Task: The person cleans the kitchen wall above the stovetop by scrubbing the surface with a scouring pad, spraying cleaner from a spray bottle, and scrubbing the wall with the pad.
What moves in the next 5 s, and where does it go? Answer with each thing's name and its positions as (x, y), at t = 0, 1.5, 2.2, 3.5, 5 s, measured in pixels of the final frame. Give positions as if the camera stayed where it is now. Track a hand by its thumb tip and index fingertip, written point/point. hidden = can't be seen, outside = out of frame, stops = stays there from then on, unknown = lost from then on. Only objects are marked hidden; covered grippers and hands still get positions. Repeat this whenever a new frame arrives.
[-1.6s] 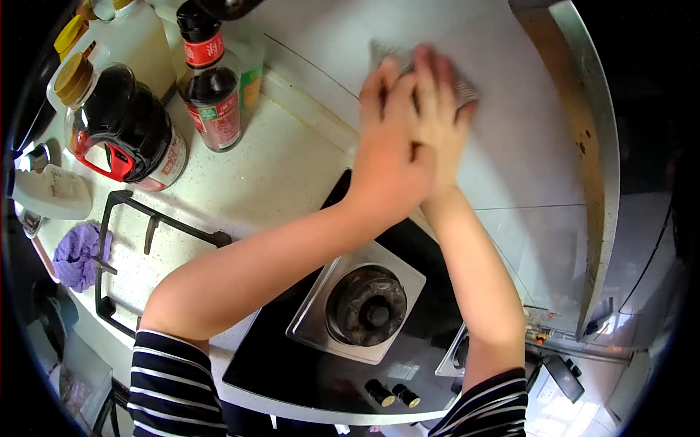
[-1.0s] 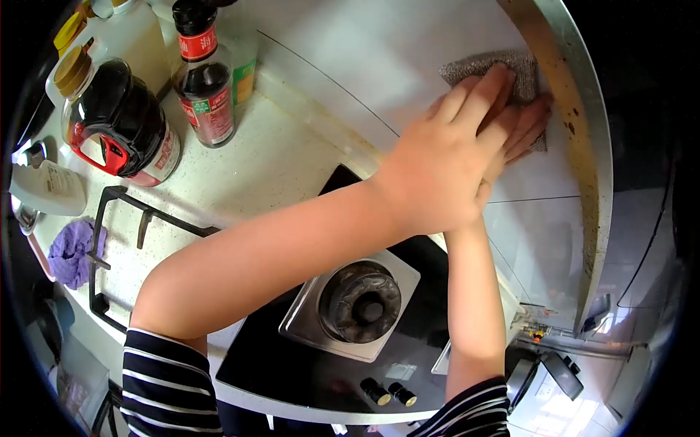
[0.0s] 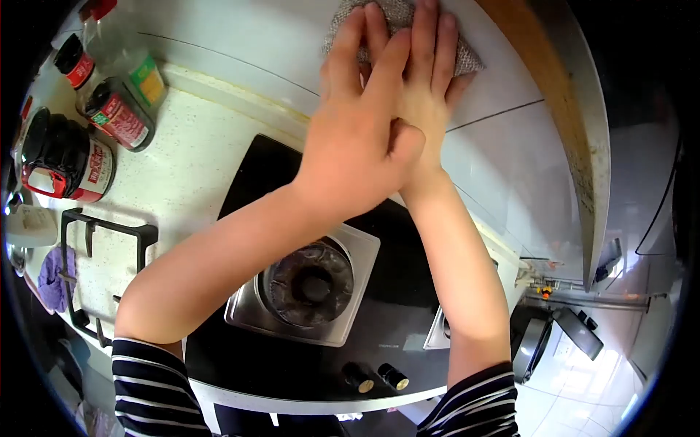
silver mesh scouring pad: (402, 38) (364, 116) (342, 110) (449, 136) (535, 158)
left hand: (407, 124)/(420, 37) (366, 172)/(354, 114) (350, 162)/(337, 101) (418, 166)/(433, 130) (490, 170)/(529, 158)
right hand: (365, 75)/(376, 19) (357, 143)/(342, 108) (338, 141)/(313, 103) (412, 174)/(436, 142) (504, 182)/(536, 168)

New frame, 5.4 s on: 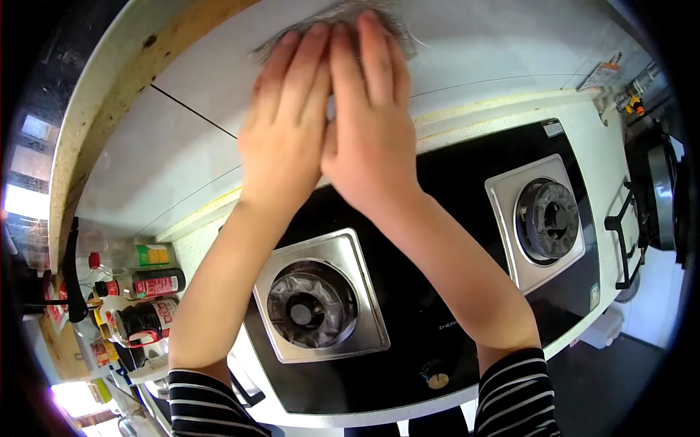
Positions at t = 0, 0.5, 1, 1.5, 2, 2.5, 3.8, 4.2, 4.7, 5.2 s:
silver mesh scouring pad: (334, 36) (387, 55) (392, 70) (447, 7) outside (485, 21) (552, 11) (551, 35) (556, 61) (569, 59)
left hand: (319, 95)/(320, 45) (372, 116)/(386, 65) (367, 128)/(380, 74) (440, 69)/(460, 14) (464, 61)/(468, 7) (469, 78)/(480, 25) (541, 56)/(548, 20) (534, 79)/(542, 39) (540, 98)/(551, 61) (559, 91)/(567, 62)
right hand: (319, 101)/(326, 37) (381, 118)/(397, 57) (385, 127)/(393, 70) (442, 50)/outside (476, 49)/outside (486, 75)/(496, 22) (556, 57)/(564, 18) (560, 78)/(564, 40) (555, 94)/(562, 58) (566, 90)/(577, 59)

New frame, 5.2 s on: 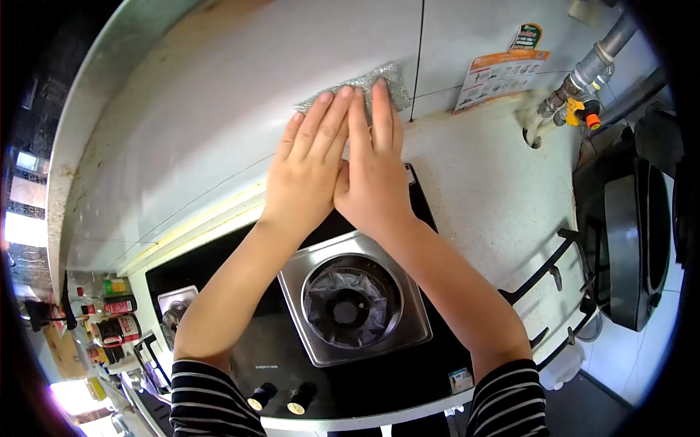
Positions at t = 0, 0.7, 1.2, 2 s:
silver mesh scouring pad: (355, 93) (393, 104) (407, 75) (423, 62)
left hand: (341, 151)/(350, 99) (368, 150)/(391, 110) (377, 133)/(397, 90) (400, 109)/(428, 63)
right hand: (345, 149)/(359, 90) (369, 144)/(409, 98) (389, 127)/(419, 72) (416, 112)/(449, 52)

